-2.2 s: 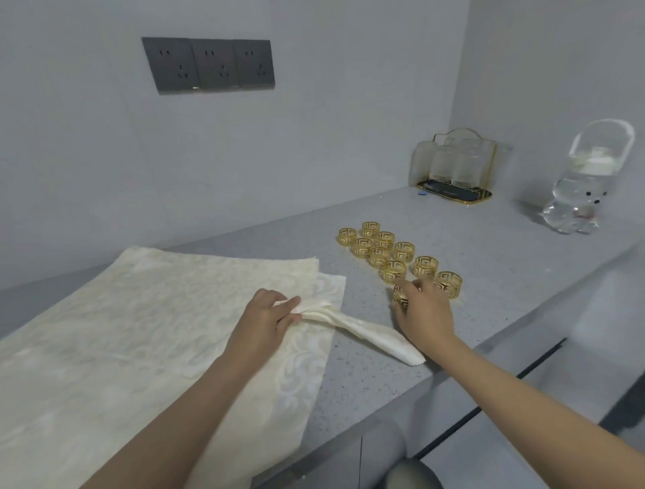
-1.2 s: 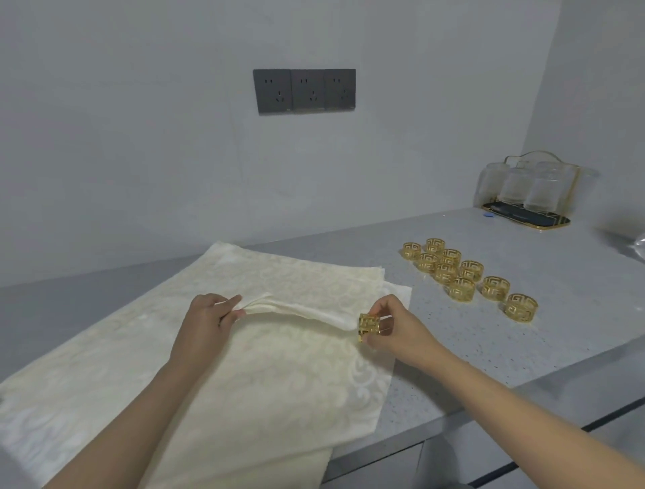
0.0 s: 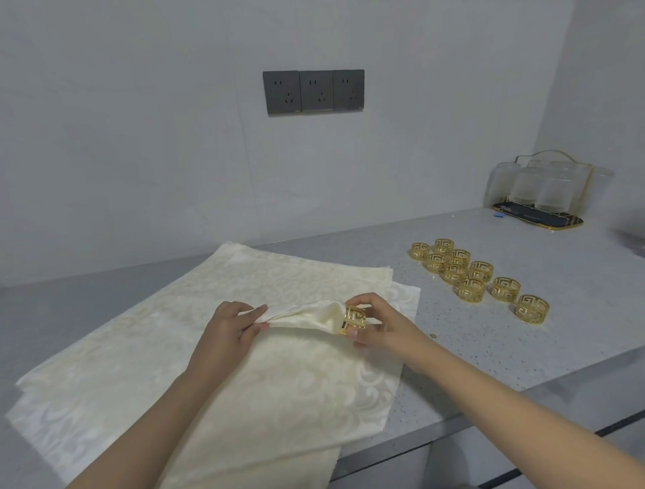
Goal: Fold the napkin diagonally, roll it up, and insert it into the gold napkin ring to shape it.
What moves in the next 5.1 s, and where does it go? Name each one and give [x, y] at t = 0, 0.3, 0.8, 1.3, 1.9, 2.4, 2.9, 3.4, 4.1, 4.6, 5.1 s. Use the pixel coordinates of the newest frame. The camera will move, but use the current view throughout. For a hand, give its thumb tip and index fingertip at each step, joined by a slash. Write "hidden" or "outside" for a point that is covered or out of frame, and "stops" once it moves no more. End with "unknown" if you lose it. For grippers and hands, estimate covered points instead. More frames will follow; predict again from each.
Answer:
cream patterned cloth napkin: [274, 318] [275, 321] [275, 337] [274, 344] [274, 345] [275, 346] [277, 348] [274, 342] [283, 342] [288, 355] [287, 358]
gold napkin ring: [354, 322] [349, 320] [340, 336] [346, 346] [366, 348] [352, 344] [343, 341] [345, 344] [316, 340] [318, 352] [314, 356]
left hand: [261, 325]/[264, 308] [262, 329]/[264, 313] [264, 342]/[268, 326] [259, 352]/[262, 333] [257, 352]/[260, 332] [260, 353]/[262, 334] [261, 355]/[264, 337] [260, 345]/[262, 328] [271, 348]/[277, 333] [274, 359]/[283, 340] [274, 359]/[284, 340]
right hand: [344, 333]/[345, 307] [344, 335]/[341, 305] [337, 349]/[344, 321] [349, 360]/[347, 323] [366, 348]/[374, 347] [348, 339]/[380, 338] [337, 341]/[379, 335] [334, 363]/[329, 328] [304, 355]/[306, 322] [308, 377]/[303, 340] [307, 384]/[303, 348]

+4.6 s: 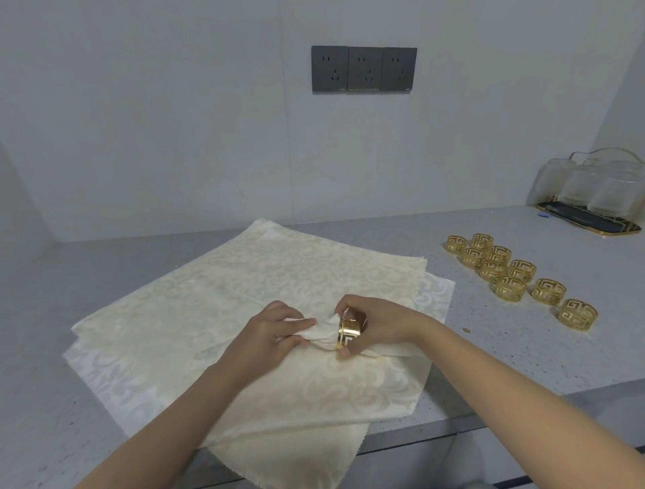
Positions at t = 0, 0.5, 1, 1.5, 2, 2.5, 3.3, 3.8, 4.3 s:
cream patterned cloth napkin: [321, 332] [319, 334] [318, 334] [321, 344] [320, 342] [316, 336] [303, 340] [299, 337] [310, 333]
gold napkin ring: [350, 332] [346, 336] [342, 332] [343, 339] [341, 339] [335, 340] [308, 337] [311, 334] [310, 331]
left hand: [307, 334]/[316, 317] [307, 334]/[317, 317] [306, 338]/[314, 318] [321, 323]/[313, 347] [321, 330]/[333, 328] [339, 347]/[338, 330] [303, 352]/[301, 326] [295, 343]/[290, 357] [283, 318]/[271, 329]
right hand: [339, 355]/[336, 319] [337, 361]/[335, 327] [336, 352]/[318, 312] [334, 353]/[323, 335] [328, 360]/[336, 325] [341, 346]/[337, 318] [311, 351]/[310, 309] [305, 341]/[306, 310] [339, 313]/[346, 326]

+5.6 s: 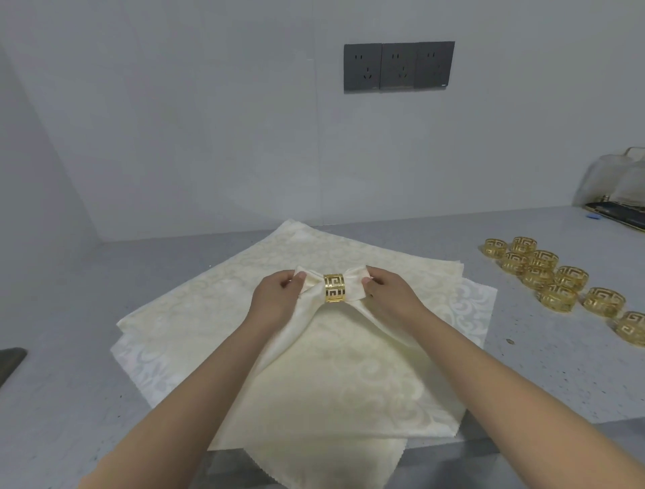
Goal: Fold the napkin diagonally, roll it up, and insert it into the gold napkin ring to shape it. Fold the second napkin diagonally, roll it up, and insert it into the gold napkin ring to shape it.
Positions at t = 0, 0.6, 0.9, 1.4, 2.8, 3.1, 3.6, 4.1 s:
cream patterned cloth napkin: [335, 289] [374, 209] [396, 187] [405, 214] stops
gold napkin ring: [335, 287] [374, 208] [396, 186] [405, 213] stops
cream patterned cloth napkin: [328, 373] [328, 373] [328, 373] [328, 373] [328, 373] [328, 373] [333, 399] [336, 391]
left hand: [300, 272]/[308, 286] [360, 209]/[350, 202] [381, 187]/[367, 174] [390, 216]/[380, 198] [356, 301]/[349, 292] [330, 375]/[320, 353] [315, 437]/[311, 416] [308, 378]/[294, 392]
right hand: [368, 280]/[355, 288] [401, 201]/[395, 202] [419, 191]/[413, 191] [420, 217]/[420, 210] [392, 301]/[382, 276] [362, 360]/[350, 349] [362, 433]/[358, 418] [364, 372]/[374, 386]

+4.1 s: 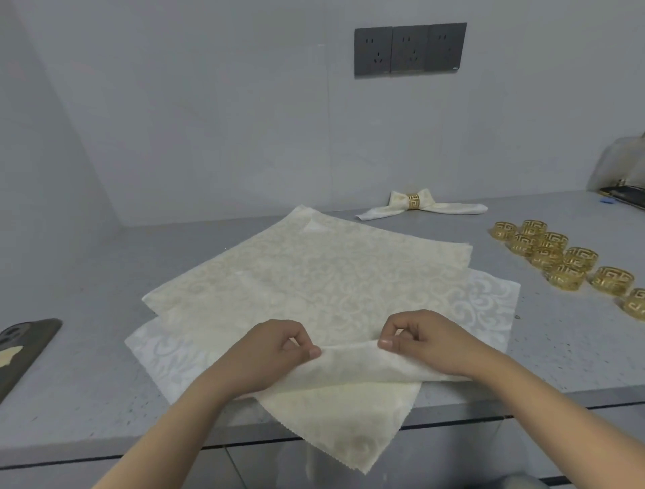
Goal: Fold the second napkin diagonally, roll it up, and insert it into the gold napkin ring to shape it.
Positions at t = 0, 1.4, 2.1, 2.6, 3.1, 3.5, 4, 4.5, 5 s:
cream patterned cloth napkin: [348, 353] [334, 334] [323, 324] stops
left hand: [322, 343]/[309, 356] [314, 251]/[307, 257] [301, 243]/[298, 241] [301, 234]/[302, 240] [306, 233]/[303, 236] [303, 237]/[306, 234] [316, 245]/[308, 243] [315, 246]/[311, 243] [312, 257]/[311, 253]
right hand: [374, 339]/[383, 350] [339, 248]/[345, 249] [331, 235]/[331, 234] [330, 233]/[327, 235] [327, 230]/[329, 237] [328, 235]/[326, 235] [318, 246]/[326, 245] [321, 245]/[324, 242] [323, 253]/[326, 251]

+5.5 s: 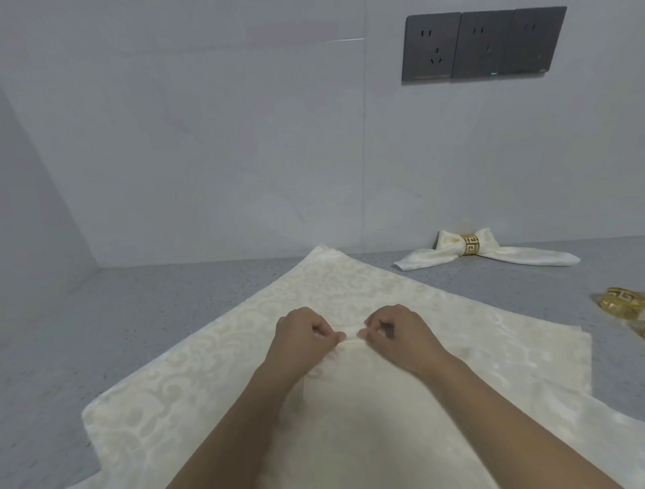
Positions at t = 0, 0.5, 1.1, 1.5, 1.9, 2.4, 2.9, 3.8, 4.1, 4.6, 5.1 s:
cream patterned cloth napkin: [353, 418] [354, 416] [355, 419] [355, 425] [354, 428] [360, 429] [365, 442] [364, 442] [366, 445] [377, 472] [376, 466]
left hand: [346, 332]/[335, 343] [346, 338]/[339, 325] [338, 359]/[335, 352] [344, 353]/[321, 363] [348, 357]/[324, 345] [332, 355]/[328, 351] [332, 401]/[326, 395] [345, 399]/[324, 383] [345, 404]/[326, 401] [348, 460]/[324, 454] [355, 445]/[326, 439]
right hand: [362, 330]/[374, 343] [362, 328]/[359, 320] [368, 355]/[378, 347] [362, 340]/[386, 355] [369, 349]/[373, 330] [388, 353]/[391, 355] [396, 398]/[405, 390] [379, 387]/[391, 376] [382, 395]/[393, 386] [401, 442]/[423, 447] [396, 427]/[411, 421]

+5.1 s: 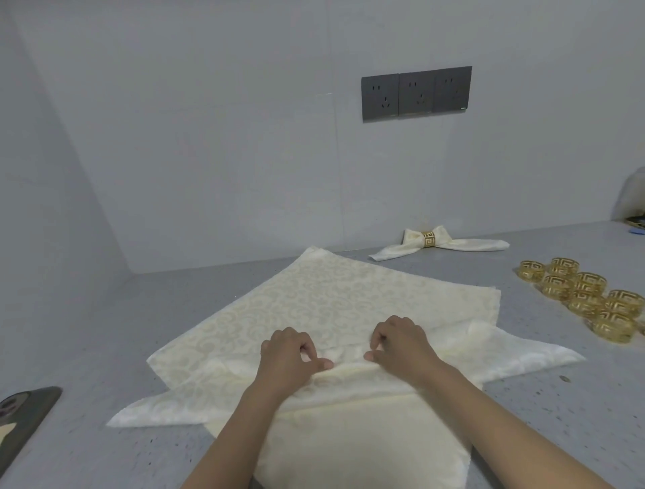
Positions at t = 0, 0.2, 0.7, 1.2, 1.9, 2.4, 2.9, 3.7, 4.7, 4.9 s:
cream patterned cloth napkin: [349, 373] [347, 372] [351, 387] [355, 393] [347, 394] [319, 400] [308, 404] [325, 403] [345, 411] [349, 411]
left hand: [335, 360]/[315, 357] [331, 358]/[319, 342] [328, 380]/[316, 378] [327, 371]/[322, 377] [331, 392]/[327, 358] [299, 392]/[309, 368] [304, 400]/[275, 393] [303, 387]/[312, 400] [327, 398]/[321, 398] [332, 404]/[343, 386]
right hand: [362, 351]/[371, 345] [363, 347]/[363, 328] [373, 372]/[384, 370] [384, 385]/[373, 370] [358, 382]/[356, 349] [328, 391]/[320, 388] [305, 407]/[305, 388] [322, 401]/[316, 391] [353, 407]/[372, 419] [358, 399]/[379, 404]

